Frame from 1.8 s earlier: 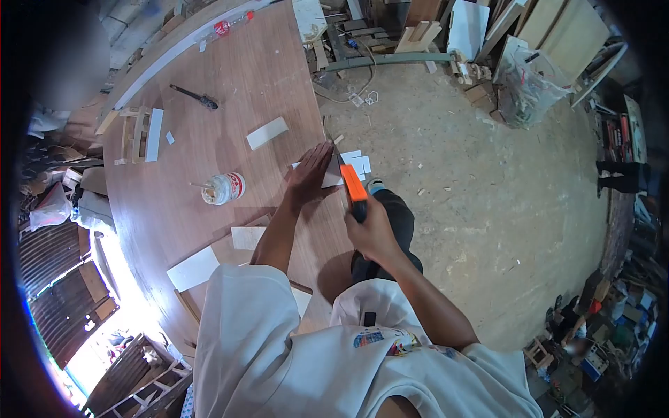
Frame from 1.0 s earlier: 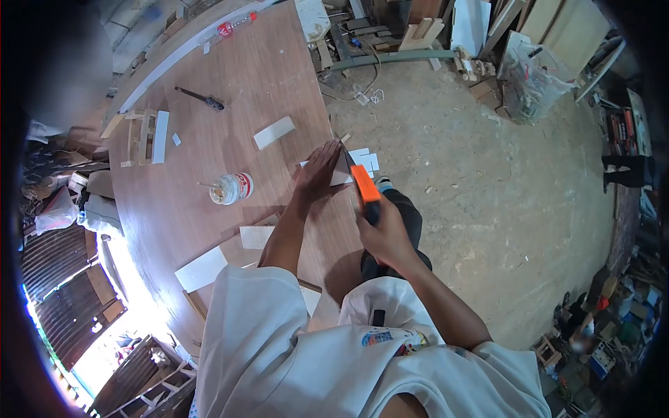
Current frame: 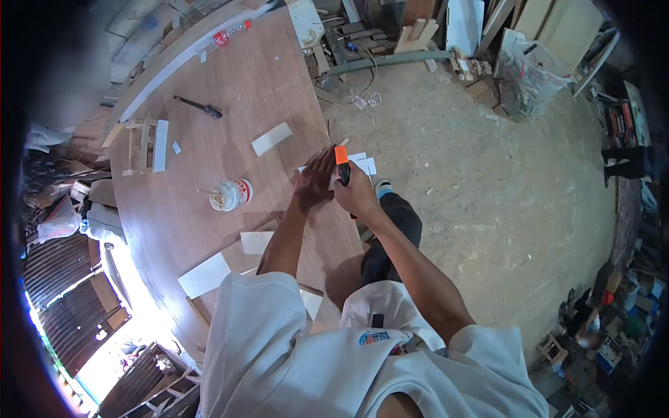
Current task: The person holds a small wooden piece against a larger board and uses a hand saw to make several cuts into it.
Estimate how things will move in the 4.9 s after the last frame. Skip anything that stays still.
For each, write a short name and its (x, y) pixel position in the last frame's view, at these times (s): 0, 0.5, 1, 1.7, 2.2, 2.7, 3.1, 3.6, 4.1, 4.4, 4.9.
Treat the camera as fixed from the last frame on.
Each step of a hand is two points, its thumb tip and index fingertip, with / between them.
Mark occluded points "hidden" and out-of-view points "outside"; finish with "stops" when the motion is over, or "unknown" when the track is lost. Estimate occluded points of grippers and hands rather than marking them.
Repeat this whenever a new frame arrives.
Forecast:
hand saw with orange and black handle: (340, 150) (342, 136) (347, 157) (364, 194) (358, 182) (348, 164) (350, 164) (350, 168) (356, 184) (348, 169) (351, 176)
right hand: (340, 178)/(341, 173) (334, 148)/(338, 146) (346, 185)/(349, 180) (372, 250)/(374, 238) (361, 226)/(361, 214) (352, 202)/(352, 191) (352, 199)/(353, 191) (352, 208)/(354, 198) (360, 229)/(361, 208) (354, 216)/(353, 205) (356, 222)/(355, 211)

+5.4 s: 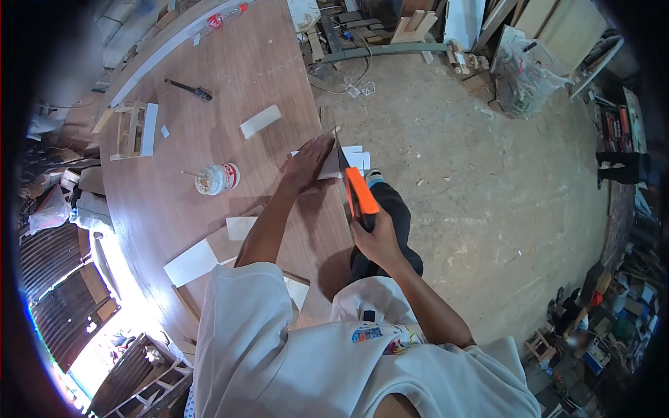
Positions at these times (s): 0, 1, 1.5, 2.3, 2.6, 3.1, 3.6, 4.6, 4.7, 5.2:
hand saw with orange and black handle: (353, 175) (346, 163) (342, 152) (348, 172) (337, 144) (345, 151) (345, 160) (353, 170) (342, 149) (341, 153)
left hand: (333, 177)/(328, 137) (330, 164)/(330, 138) (313, 140)/(307, 140) (312, 144)/(308, 148) stops
right hand: (355, 218)/(355, 202) (349, 206)/(349, 195) (345, 193)/(345, 182) (352, 225)/(352, 209) (339, 181)/(340, 171) (345, 189)/(347, 178) (346, 205)/(348, 194) (355, 217)/(357, 207) (346, 189)/(347, 180) (345, 192)/(346, 180)

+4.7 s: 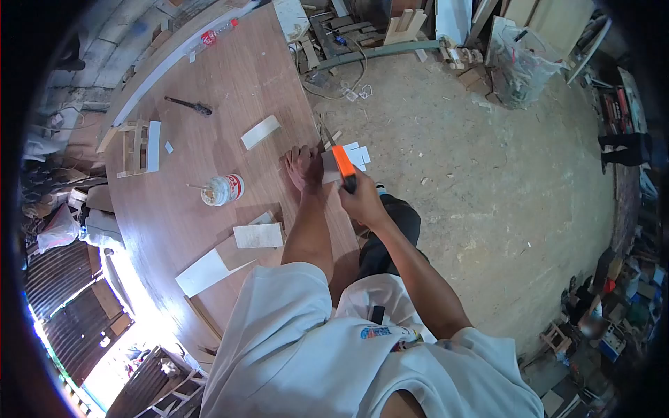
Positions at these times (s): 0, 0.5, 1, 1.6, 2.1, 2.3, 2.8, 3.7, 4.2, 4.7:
hand saw with orange and black handle: (339, 153) (337, 157) (342, 165) (353, 181) (341, 160) (346, 173) (354, 196) (347, 153) (355, 178) (349, 173)
right hand: (345, 192)/(345, 183) (344, 194)/(344, 183) (347, 208)/(348, 197) (357, 228)/(358, 217) (346, 201)/(345, 189) (352, 216)/(350, 200) (356, 248)/(356, 232) (344, 150)/(351, 149) (359, 223)/(362, 215) (353, 220)/(354, 212)

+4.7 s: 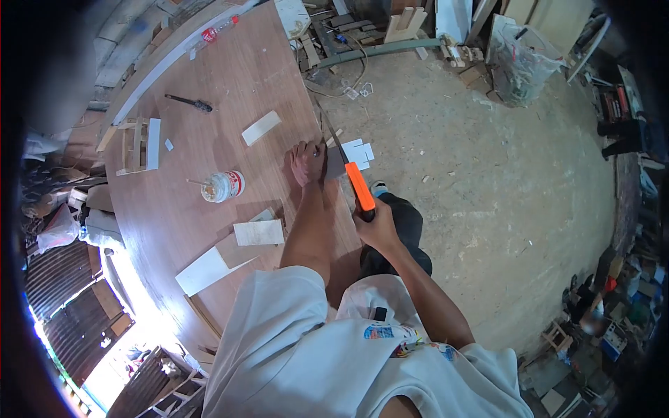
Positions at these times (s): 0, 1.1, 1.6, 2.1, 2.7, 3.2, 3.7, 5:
hand saw with orange and black handle: (351, 168) (352, 167) (340, 135) (345, 147) (349, 150) (349, 145) (343, 144) (344, 142)
right hand: (356, 216)/(357, 207) (347, 210)/(352, 206) (336, 147)/(337, 146) (346, 168)/(347, 166) (352, 176)/(350, 171) (349, 171)/(346, 165) (343, 160)/(345, 156) (346, 160)/(347, 158)

